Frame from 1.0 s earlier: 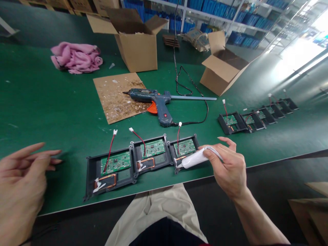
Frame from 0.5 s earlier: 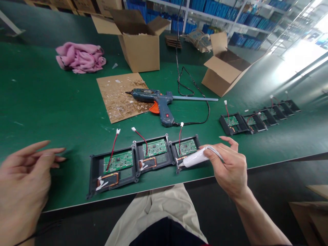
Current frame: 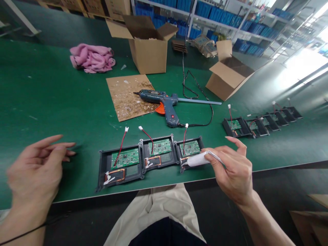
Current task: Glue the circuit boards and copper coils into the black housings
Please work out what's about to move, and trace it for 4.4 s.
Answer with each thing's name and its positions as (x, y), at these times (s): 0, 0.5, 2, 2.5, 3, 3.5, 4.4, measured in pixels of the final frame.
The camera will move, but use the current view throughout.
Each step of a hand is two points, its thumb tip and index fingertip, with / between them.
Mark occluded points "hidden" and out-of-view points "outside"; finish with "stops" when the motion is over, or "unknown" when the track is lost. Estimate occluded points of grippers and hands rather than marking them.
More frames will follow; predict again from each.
white glue tube: (198, 160) (194, 163) (141, 112) (143, 116) stops
row of three black housings with circuit boards: (159, 153) (159, 153) (159, 153) (159, 153) (159, 153) (157, 152) (212, 158)
left hand: (69, 146)/(62, 136) (69, 147)/(62, 136) (61, 148)/(67, 140) (72, 182)/(77, 163) (110, 185)/(100, 163) (105, 182)/(97, 161) (174, 177)/(172, 154)
right hand: (208, 155)/(204, 157) (202, 160)/(198, 161) (140, 111)/(143, 113) (200, 133)/(196, 128) (203, 150)/(203, 159) (199, 146)/(200, 155) (253, 163)/(252, 173)

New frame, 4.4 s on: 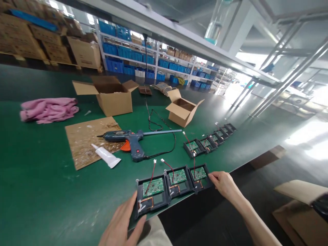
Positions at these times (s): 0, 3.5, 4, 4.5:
pair of black housings with circuit boards: hidden hidden outside (51, 234)

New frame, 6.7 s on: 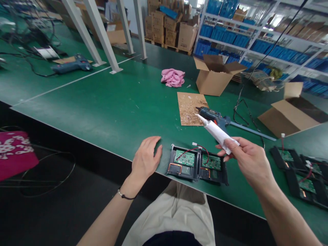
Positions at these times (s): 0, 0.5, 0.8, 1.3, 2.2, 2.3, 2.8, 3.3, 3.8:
white glue tube: (218, 134) (179, 132) (155, 125) (153, 128) (176, 118) (175, 118) (156, 112) stops
blue hot glue gun with orange trigger: (218, 119) (218, 119) (218, 119) (219, 115) (232, 100) (244, 88) (291, 61) (268, 128) (245, 171)
left hand: (161, 147)/(161, 138) (192, 141)/(195, 139) (167, 130)/(168, 136) (163, 131)/(166, 135) (179, 124)/(179, 127) (179, 124)/(179, 125) (165, 115)/(168, 118) stops
right hand: (224, 139)/(221, 143) (189, 138)/(180, 149) (218, 128)/(222, 125) (219, 124)/(220, 128) (238, 110)/(239, 117) (250, 103)/(249, 109) (266, 90)/(260, 89) (247, 140)/(238, 133) (234, 193)/(227, 187)

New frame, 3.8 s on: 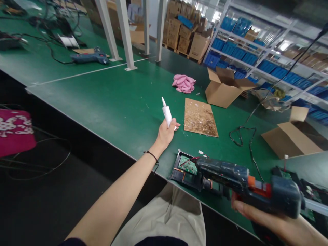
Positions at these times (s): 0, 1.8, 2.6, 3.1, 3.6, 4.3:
white glue tube: (168, 115) (289, 114) (161, 127) (160, 127) (160, 127) (157, 126)
blue hot glue gun with orange trigger: (249, 188) hidden (232, 193) (232, 192) (231, 190) (278, 207)
left hand: (175, 119)/(177, 123) (316, 164)/(293, 170) (167, 132)/(165, 137) stops

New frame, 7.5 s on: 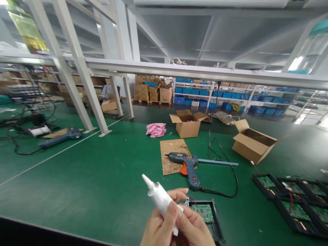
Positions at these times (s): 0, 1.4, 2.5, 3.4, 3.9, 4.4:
white glue tube: hidden (166, 231) (164, 226) (162, 221) (161, 223) (164, 225)

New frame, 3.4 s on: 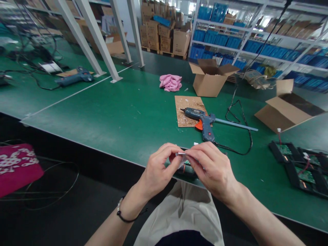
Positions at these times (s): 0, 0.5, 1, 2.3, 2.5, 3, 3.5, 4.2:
white glue tube: (181, 156) (180, 157) (183, 159) (180, 165) (181, 165) (187, 161) (187, 161) (187, 163)
left hand: (182, 156)/(185, 156) (181, 158)/(185, 155) (181, 158)/(185, 155) (178, 160)/(183, 158) (167, 149)/(170, 145) (160, 146)/(162, 144) stops
right hand: (189, 158)/(185, 154) (189, 167)/(184, 163) (188, 158)/(187, 157) (183, 165)/(176, 160) (186, 165)/(178, 159) (196, 161)/(189, 155) (195, 162)/(188, 155) (195, 164)/(189, 158)

